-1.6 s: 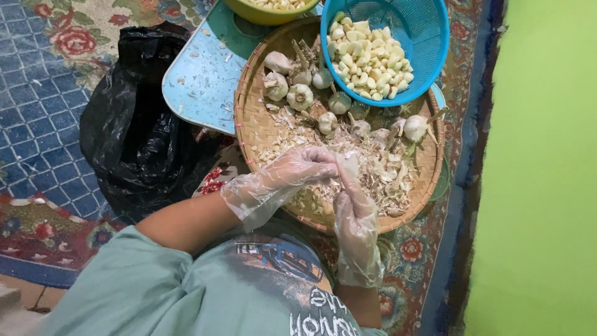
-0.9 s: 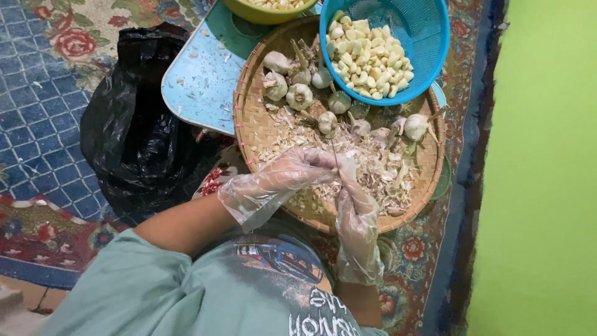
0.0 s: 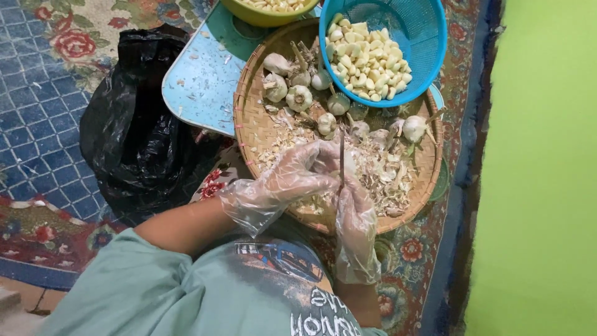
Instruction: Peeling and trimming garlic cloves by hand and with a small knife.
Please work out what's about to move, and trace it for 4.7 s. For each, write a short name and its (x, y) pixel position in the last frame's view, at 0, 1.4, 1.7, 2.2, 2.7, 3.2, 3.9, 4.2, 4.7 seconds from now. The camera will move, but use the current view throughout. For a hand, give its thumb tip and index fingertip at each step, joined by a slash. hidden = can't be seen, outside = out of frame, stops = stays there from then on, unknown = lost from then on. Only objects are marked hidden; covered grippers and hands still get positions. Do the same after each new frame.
small knife with red handle: (341, 172) (342, 174) (362, 175) (385, 180) (372, 179) (366, 181) stops
garlic clove: (336, 177) (338, 171) (334, 161) (287, 82) hidden hidden hidden hidden hidden
left hand: (347, 177)/(345, 156) (331, 170)/(341, 162) (325, 167)/(334, 157) (291, 84)/(293, 73) unknown
right hand: (348, 193)/(337, 174) (348, 192)/(343, 174) (360, 199)/(360, 182) (386, 202)/(388, 184) (374, 198)/(377, 179) (370, 198)/(383, 184) (365, 199)/(379, 184) stops

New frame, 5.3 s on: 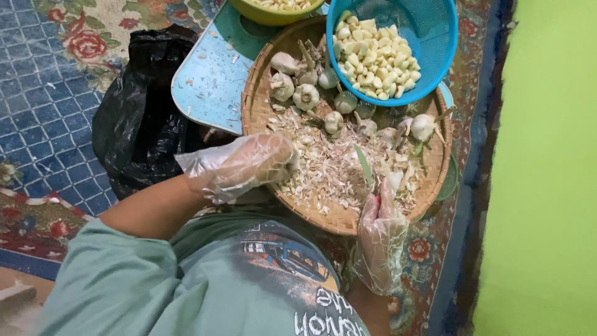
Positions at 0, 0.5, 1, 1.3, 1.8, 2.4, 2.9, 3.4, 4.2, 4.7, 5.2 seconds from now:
small knife with red handle: (369, 179) (369, 181) (384, 188) (366, 176) (349, 167) (346, 172) (349, 172) (345, 175) (347, 176) (342, 179) (349, 170)
garlic clove: hidden hidden (308, 139) (338, 148) (338, 162) (340, 170) (342, 170) (341, 168) (342, 173) (337, 172) (343, 169)
left hand: (283, 142)/(281, 147) (299, 157)/(300, 165) (297, 147)/(305, 145) (333, 159)/(340, 152) (334, 166)/(340, 165) (345, 170)/(350, 165) (343, 174)/(349, 164) (338, 170)/(344, 161) (339, 175)/(346, 169) (335, 172)/(343, 164) (340, 174)/(343, 158)
right hand: (374, 198)/(387, 182) (373, 199)/(386, 183) (378, 208)/(384, 183) (369, 201)/(367, 171) (351, 189)/(350, 164) (351, 191)/(344, 169) (352, 192)/(346, 169) (352, 192)/(346, 171) (355, 200)/(352, 173) (350, 191)/(343, 168) (348, 190)/(342, 168)

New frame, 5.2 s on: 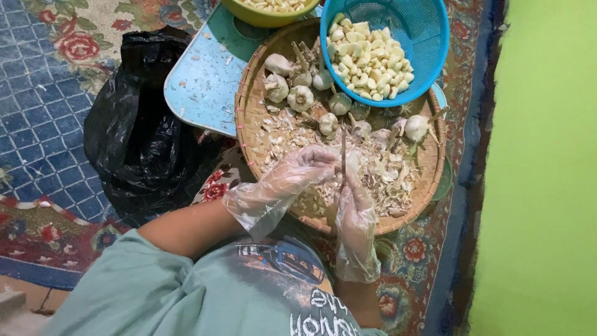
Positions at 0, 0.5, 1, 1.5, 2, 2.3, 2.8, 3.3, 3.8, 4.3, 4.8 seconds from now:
small knife with red handle: (343, 170) (342, 170) (335, 175) (337, 180) (345, 174) (340, 174) (331, 178) (337, 172) stops
garlic clove: (337, 168) (335, 169) (329, 169) (330, 173) (332, 170) (333, 169) (325, 172) (331, 168) stops
left hand: (334, 173)/(337, 158) (330, 171)/(334, 163) (332, 172)/(331, 153) (330, 173)/(334, 151) (329, 176)/(331, 156) (332, 168)/(331, 149) (335, 169)/(330, 153) (336, 170)/(328, 146) (329, 168)/(323, 144) (335, 168)/(327, 143) (331, 171)/(335, 139)
right hand: (342, 190)/(336, 167) (342, 191)/(340, 168) (344, 192)/(331, 174) (344, 199)/(334, 180) (351, 193)/(344, 174) (346, 195)/(341, 173) (333, 193)/(328, 168) (344, 192)/(340, 166) (337, 189)/(331, 166) (339, 193)/(340, 168) (343, 195)/(336, 174)

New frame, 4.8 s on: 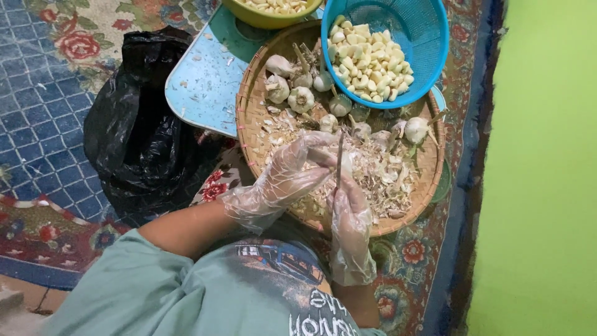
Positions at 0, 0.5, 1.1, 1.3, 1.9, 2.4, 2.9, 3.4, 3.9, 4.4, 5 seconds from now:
small knife with red handle: (339, 172) (337, 172) (342, 172) (336, 176) (343, 172) (339, 174) (340, 173) (367, 172) (335, 172) (345, 173) (331, 175)
left hand: (332, 171)/(336, 139) (339, 170)/(327, 138) (338, 176)/(328, 139) (334, 173)/(328, 131) (333, 178)/(328, 137) (328, 163)/(327, 130) (335, 178)/(327, 140) (332, 175)/(324, 140) (334, 173)/(323, 136) stops
right hand: (344, 195)/(336, 174) (341, 194)/(334, 172) (346, 196)/(339, 174) (343, 195)/(335, 173) (346, 194)/(339, 171) (343, 194)/(338, 171) (347, 192)/(339, 171) (364, 196)/(366, 171) (345, 196)/(337, 176) (347, 200)/(346, 177) (341, 192)/(332, 172)

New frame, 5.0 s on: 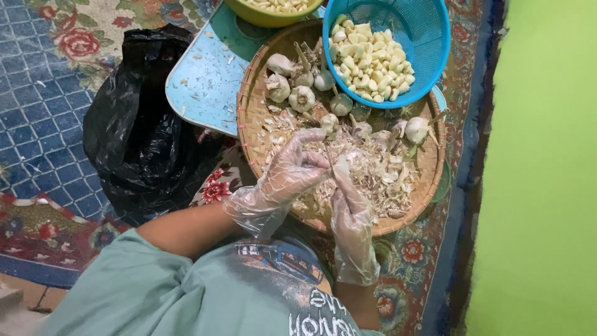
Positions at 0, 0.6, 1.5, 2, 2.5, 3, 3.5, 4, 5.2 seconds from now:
small knife with red handle: (333, 175) (356, 172) (367, 167) (360, 172) (357, 174) (355, 173) (352, 174) (356, 171) (363, 176)
left hand: (333, 173)/(321, 135) (330, 161)/(320, 125) (255, 141)/(284, 137) (282, 148)/(290, 144) (298, 136)/(291, 144) (285, 152)/(287, 154) (284, 153)/(282, 156) (307, 150)/(315, 146) (324, 182)/(330, 182)
right hand: (343, 192)/(334, 172) (359, 188)/(356, 168) (369, 185)/(370, 168) (362, 188)/(362, 169) (361, 187)/(361, 170) (358, 189)/(359, 172) (357, 187)/(359, 171) (359, 191)/(360, 173) (366, 196)/(365, 172)

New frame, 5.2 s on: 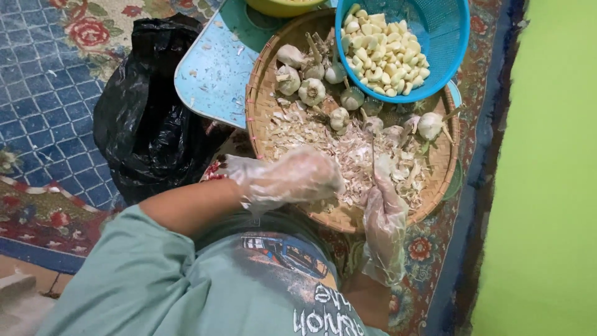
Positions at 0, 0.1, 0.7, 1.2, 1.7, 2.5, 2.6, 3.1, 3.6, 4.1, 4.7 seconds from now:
small knife with red handle: (373, 172) (373, 171) (373, 173) (384, 168) (356, 165) (345, 173) (346, 173) (345, 174) (358, 177) (342, 172) (366, 169)
garlic clove: hidden hidden hidden (352, 161) (342, 161) (341, 166) (342, 167) (341, 165) (343, 169) (339, 167) (339, 164)
left hand: (333, 177)/(339, 177) (338, 180)/(344, 181) (343, 178)/(351, 180) (343, 164)/(353, 169) (333, 159)/(342, 158) (338, 164)/(343, 164) (340, 163)/(344, 162) (348, 175)/(346, 164) (346, 177)/(351, 167) (344, 171)/(346, 159) (339, 178)/(341, 150)
right hand: (375, 192)/(375, 168) (375, 191)/(374, 172) (374, 188)/(373, 169) (379, 192)/(383, 167) (357, 189)/(357, 161) (349, 190)/(345, 171) (350, 188)/(350, 170) (343, 184)/(342, 165) (357, 197)/(354, 169) (351, 189)/(345, 172) (363, 185)/(362, 165)

